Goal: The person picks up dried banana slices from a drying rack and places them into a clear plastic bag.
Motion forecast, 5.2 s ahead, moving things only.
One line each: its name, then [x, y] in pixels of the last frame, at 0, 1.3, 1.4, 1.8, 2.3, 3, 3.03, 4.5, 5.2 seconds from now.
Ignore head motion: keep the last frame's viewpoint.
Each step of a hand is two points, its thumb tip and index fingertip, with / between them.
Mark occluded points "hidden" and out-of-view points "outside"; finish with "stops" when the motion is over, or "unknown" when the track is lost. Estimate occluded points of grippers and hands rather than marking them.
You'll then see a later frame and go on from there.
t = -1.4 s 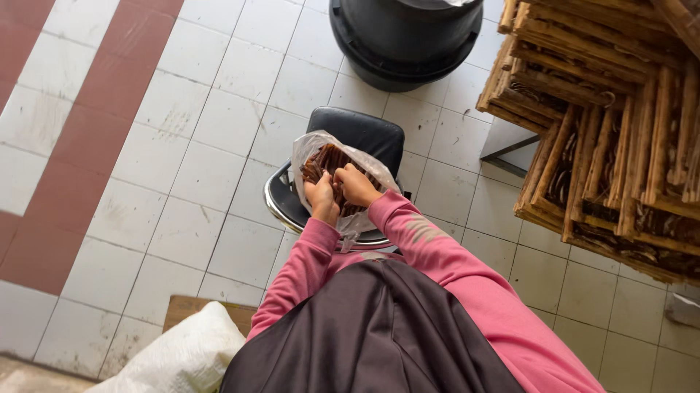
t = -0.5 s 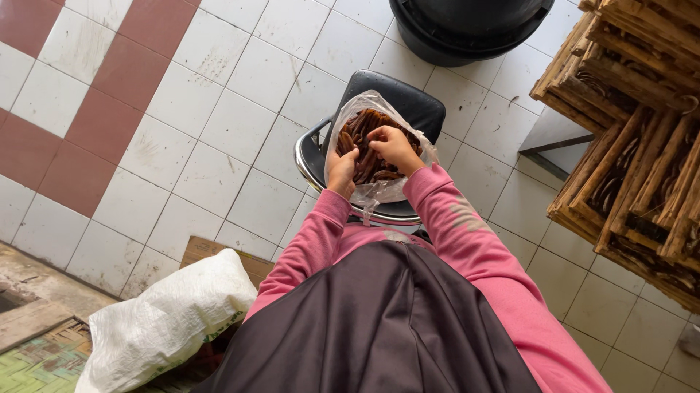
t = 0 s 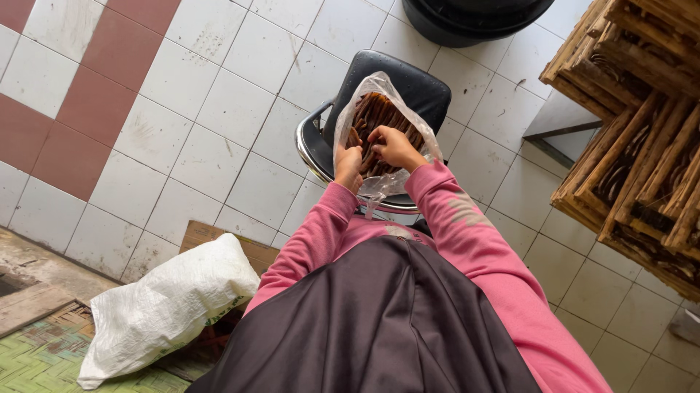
bunch of dried banana slices: [354, 142] [359, 139] [359, 139] [364, 142] [362, 148] [368, 111] [369, 110] [370, 124] [360, 127]
left hand: [360, 148]/[356, 137] [368, 149]/[354, 132] [369, 147]/[361, 137] [376, 149]/[367, 142] [366, 153]/[359, 143] [377, 122]/[371, 110] [378, 119]/[372, 107] [382, 124]/[384, 123] [372, 135]/[366, 126]
right hand: [374, 149]/[371, 142] [385, 155]/[386, 149] [381, 164]/[382, 155] [376, 141]/[381, 138] [377, 144]/[377, 138] [388, 117]/[391, 105] [388, 115]/[392, 103] [380, 150]/[377, 147] [386, 138]/[387, 131]

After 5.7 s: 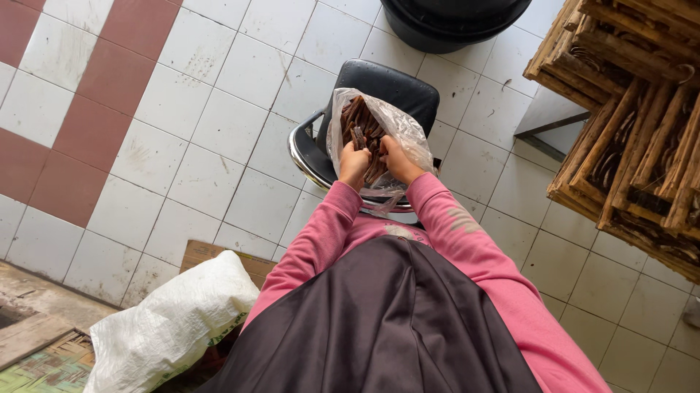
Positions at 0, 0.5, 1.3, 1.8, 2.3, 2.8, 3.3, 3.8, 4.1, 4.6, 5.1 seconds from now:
clear plastic bag of dried banana slices: [376, 142] [376, 142] [376, 142] [376, 142] [363, 141] [364, 135] [399, 153] [471, 169] outside stops
bunch of dried banana slices: [359, 140] [363, 151] [362, 145] [369, 144] [374, 153] hidden hidden hidden hidden hidden hidden
left hand: [366, 150]/[365, 140] [373, 160]/[370, 145] [363, 151]/[365, 136] [367, 155]/[371, 138] [374, 161]/[374, 151] [379, 169]/[377, 164] [379, 184]/[371, 173] [374, 176]/[360, 176] [622, 107]/[610, 100] outside outside
right hand: [377, 152]/[377, 145] [374, 146]/[375, 140] [391, 166]/[380, 170] [386, 162]/[385, 150] [406, 186]/[404, 187] [393, 182]/[383, 180] [558, 194]/[557, 183] [694, 283]/[697, 275] outside outside outside

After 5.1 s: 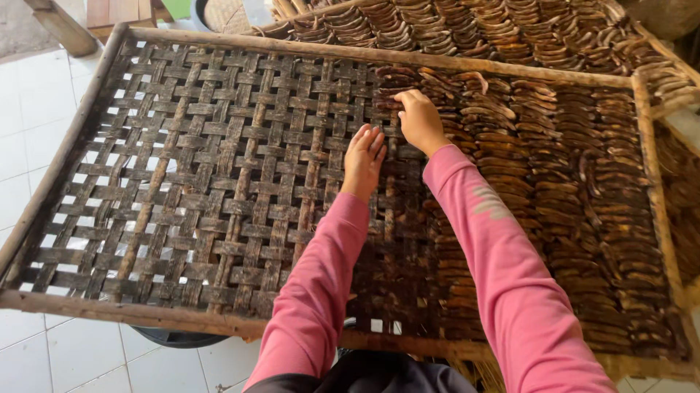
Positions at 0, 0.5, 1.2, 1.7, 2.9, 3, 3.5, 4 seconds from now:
bunch of dark dried banana slices: [394, 93] [387, 106] [374, 131] [375, 132] [368, 137] [365, 143] [388, 331] outside
left hand: [367, 133]/[367, 124] [361, 129]/[358, 119] [354, 126]/[359, 113] [355, 127]/[359, 116] [360, 127]/[362, 123] [358, 135]/[356, 128] [384, 326]/[373, 306] outside
right hand: [401, 110]/[398, 96] [390, 127]/[389, 122] [407, 111]/[396, 94] [396, 106]/[399, 92] [378, 124]/[382, 116] [376, 130]/[379, 124] [392, 292]/[387, 296] outside

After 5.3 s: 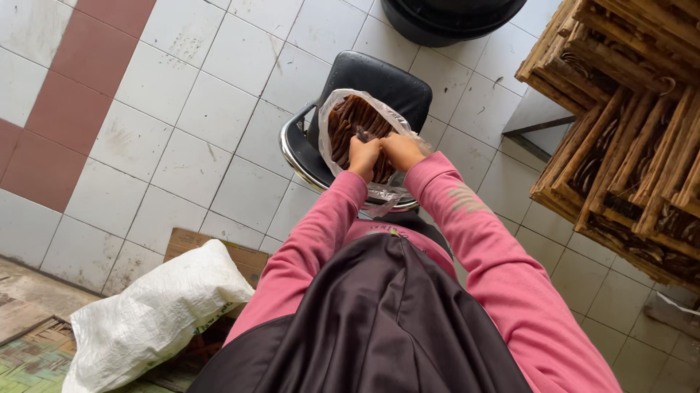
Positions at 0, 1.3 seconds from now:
left hand: [381, 141]/[372, 134] [386, 191]/[383, 181]
right hand: [392, 156]/[387, 149] [401, 163]/[401, 159]

